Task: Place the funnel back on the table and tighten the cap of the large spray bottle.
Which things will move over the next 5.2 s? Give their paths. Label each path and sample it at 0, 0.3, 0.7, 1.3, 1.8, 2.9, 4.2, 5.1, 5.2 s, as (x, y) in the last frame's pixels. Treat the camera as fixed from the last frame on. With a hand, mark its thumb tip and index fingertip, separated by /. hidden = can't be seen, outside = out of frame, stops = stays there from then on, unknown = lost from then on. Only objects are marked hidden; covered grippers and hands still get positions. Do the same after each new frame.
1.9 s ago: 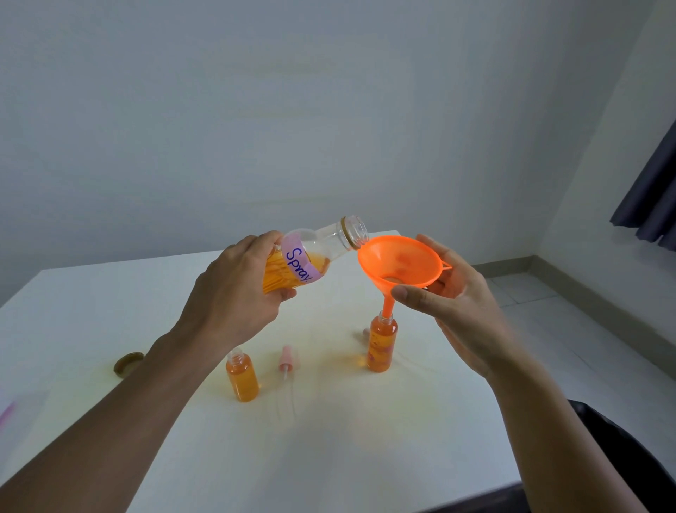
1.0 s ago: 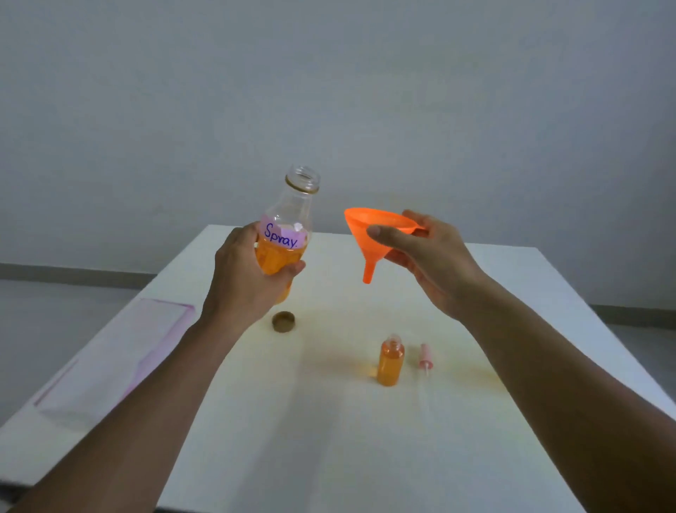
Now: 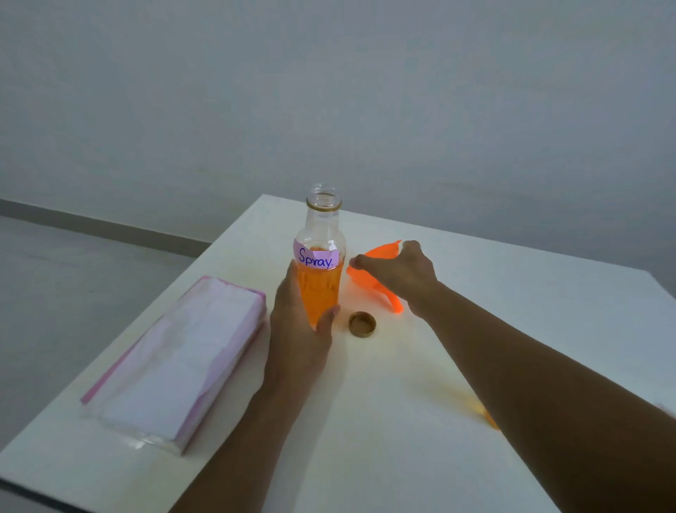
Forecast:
large bottle labeled Spray: (319, 264) (318, 259) (321, 259) (322, 258) (321, 260) (322, 258) (323, 258) (342, 261) (342, 261)
gold bottle cap: (362, 324) (362, 324) (378, 272) (326, 187) (323, 189) (326, 190) (330, 188) (342, 192) (342, 192)
left hand: (338, 298)/(297, 260) (330, 301)/(299, 265) (338, 301)/(310, 273) (336, 298)/(310, 270) (335, 297)/(311, 273) (339, 297)/(312, 273) (335, 300)/(309, 267) (547, 449)/(508, 383) (562, 445)/(511, 376)
right hand: (352, 254)/(402, 247) (354, 323)/(362, 282) (357, 257)/(355, 237) (338, 200)/(312, 170) (314, 200)/(344, 192) (329, 200)/(315, 187) (316, 183)/(380, 212) (554, 390)/(559, 375) (534, 387)/(552, 376)

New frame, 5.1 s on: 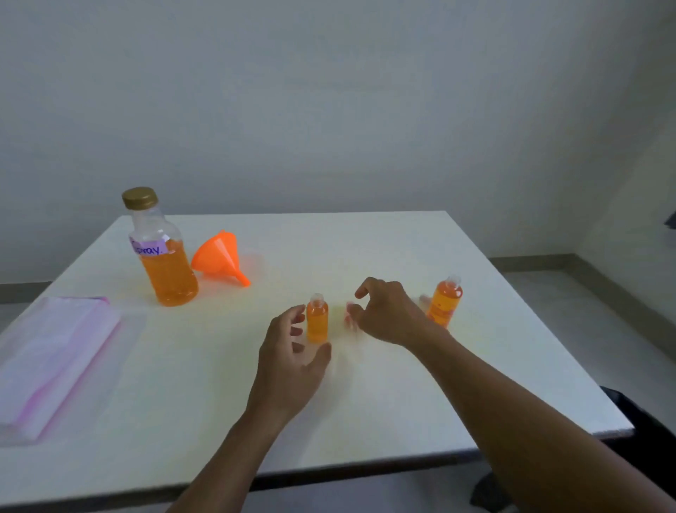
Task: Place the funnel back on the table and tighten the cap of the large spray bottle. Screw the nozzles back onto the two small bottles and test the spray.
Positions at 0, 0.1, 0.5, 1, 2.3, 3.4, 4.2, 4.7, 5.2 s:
pink spray nozzle with tube: (350, 319) (350, 319) (367, 253) (346, 238) (326, 291) (345, 299) (307, 291) stops
white spray nozzle with tube: (426, 300) (426, 300) (426, 300) (426, 300) (426, 300) (426, 300) (426, 300) (426, 300) (443, 284)
clear cap of pink nozzle: hidden hidden (369, 242) (351, 229) (330, 281) (352, 292) (308, 282) stops
left hand: (331, 341)/(307, 308) (341, 336)/(312, 303) (329, 324)/(321, 303) (325, 324)/(319, 300) (328, 323)/(325, 305) (327, 327)/(329, 309) (318, 317)/(307, 301) (354, 368)/(338, 346) (456, 332)/(431, 297)
right hand: (347, 305)/(358, 295) (339, 308)/(360, 298) (367, 254)/(363, 250) (346, 246)/(345, 228) (325, 310)/(328, 252) (334, 304)/(340, 301) (350, 316)/(347, 291) (471, 364)/(453, 365) (455, 295)/(453, 296)

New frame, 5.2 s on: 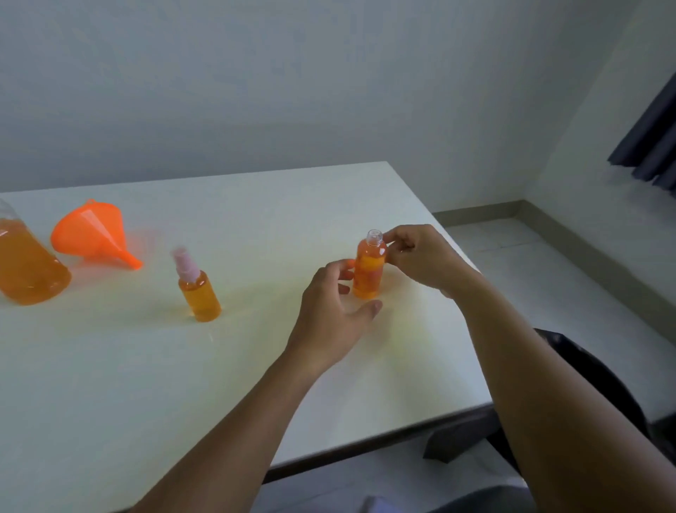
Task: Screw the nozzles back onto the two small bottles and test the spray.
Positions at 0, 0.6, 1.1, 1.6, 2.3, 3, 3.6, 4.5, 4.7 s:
taller small bottle with red print: (369, 268) (351, 272) (332, 300) (321, 289) (312, 284) (310, 280) (310, 278) (315, 275) (313, 282)
white spray nozzle with tube: (358, 242) (383, 208) (395, 168) (384, 154) (327, 234) (325, 231) (328, 231) (321, 223) (318, 230)
clear cap of white nozzle: hidden (376, 204) (412, 156) (409, 145) (343, 228) (337, 222) (342, 223) (332, 214) (332, 219)
left hand: (380, 296)/(353, 259) (364, 285)/(353, 271) (352, 318)/(337, 288) (340, 306)/(323, 277) (328, 291)/(326, 266) (322, 288)/(319, 260) (321, 284)/(320, 260) (333, 282)/(332, 265) (336, 286)/(331, 267)
right hand: (383, 254)/(378, 255) (383, 204)/(386, 205) (408, 184)/(388, 178) (399, 178)/(382, 173) (330, 249)/(341, 237) (346, 249)/(345, 195) (323, 238)/(343, 186) (321, 227)/(310, 214) (320, 222)/(311, 216)

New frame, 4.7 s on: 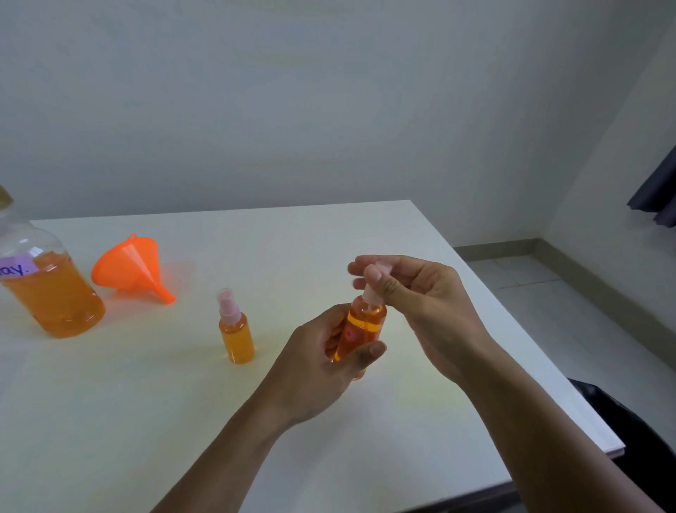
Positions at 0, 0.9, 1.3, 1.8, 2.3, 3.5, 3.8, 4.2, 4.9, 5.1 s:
taller small bottle with red print: (358, 332) (347, 336) (336, 338) (331, 284) (323, 302) (304, 354) (275, 358) (56, 353) (11, 355) (11, 355)
white spray nozzle with tube: (376, 286) (349, 281) (339, 288) hidden hidden (320, 325) (289, 324) (14, 313) outside outside
clear cap of white nozzle: (382, 270) (404, 311) (434, 340) (439, 348) (441, 347) (328, 315) (297, 310) outside outside outside
left hand: (385, 339)/(374, 315) (377, 346)/(335, 261) (366, 345)/(350, 268) (340, 271)/(329, 229) (336, 289)/(326, 266) (342, 348)/(311, 341) (318, 354)/(289, 334) (66, 338)/(43, 327) (63, 358)/outside (212, 363)/(184, 321)
right hand: (372, 274)/(359, 265) (397, 313)/(391, 311) (424, 340)/(423, 345) (421, 347)/(422, 353) (424, 345)/(425, 351) (326, 317)/(320, 298) (317, 312)/(304, 283) (339, 332)/(316, 320) (208, 310)/(231, 286) (212, 305)/(221, 299)

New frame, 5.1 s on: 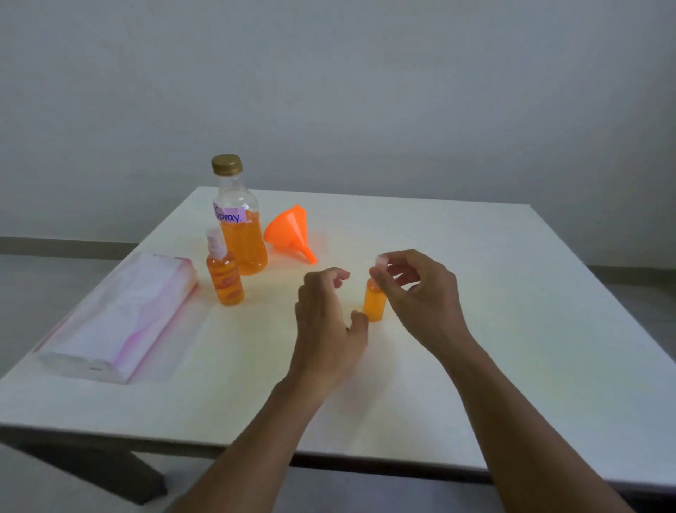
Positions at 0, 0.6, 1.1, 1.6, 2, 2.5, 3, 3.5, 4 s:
shorter small clear bottle: (374, 300) (417, 306) (421, 306) (419, 301) (410, 284) (413, 289) (415, 300) (417, 314) (404, 316)
pink spray nozzle with tube: (379, 270) (433, 289) (441, 283) (441, 274) (425, 261) (426, 266) (420, 258) (449, 288) (432, 292)
clear cap of pink nozzle: (381, 262) (445, 279) (523, 273) (504, 329) (500, 337) (500, 333) (501, 329) (479, 269) (440, 282)
left hand: (365, 312)/(350, 274) (433, 307)/(440, 286) (448, 301)/(449, 274) (453, 289)/(453, 259) (436, 276)/(440, 246) (432, 277)/(438, 248) (423, 261)/(422, 251) (448, 317)/(433, 290) (426, 315)/(416, 292)
right hand: (378, 265)/(382, 262) (439, 273)/(436, 292) (517, 272)/(512, 269) (496, 329)/(495, 326) (492, 339)/(492, 333) (491, 337)/(492, 327) (492, 332)/(492, 324) (482, 276)/(489, 253) (449, 287)/(442, 267)

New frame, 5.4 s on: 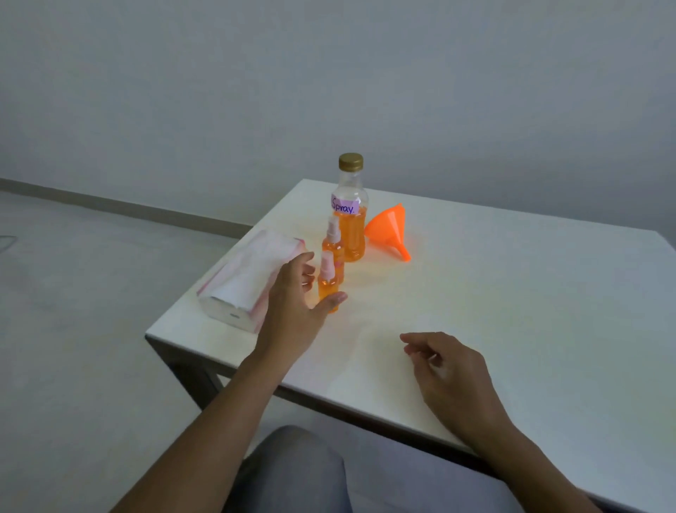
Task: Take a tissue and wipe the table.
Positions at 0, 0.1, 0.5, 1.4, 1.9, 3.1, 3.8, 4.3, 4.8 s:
white tissue: (251, 269) (251, 269) (251, 269) (244, 269) (337, 271) (589, 296) (492, 341) outside (476, 280)
left hand: (338, 286)/(314, 256) (309, 277)/(292, 252) (256, 298)/(234, 279) (214, 257)/(211, 250) (315, 247)/(304, 250) (420, 311)/(420, 286) (413, 315)/(410, 289) (410, 316)/(409, 288) (412, 317)/(405, 282)
right hand: (413, 352)/(396, 335) (386, 350)/(370, 335) (273, 288)/(259, 267) (259, 249)/(249, 251) (335, 252)/(344, 262) (607, 309)/(581, 298) (494, 351)/(468, 325) outside (471, 291)/(448, 268)

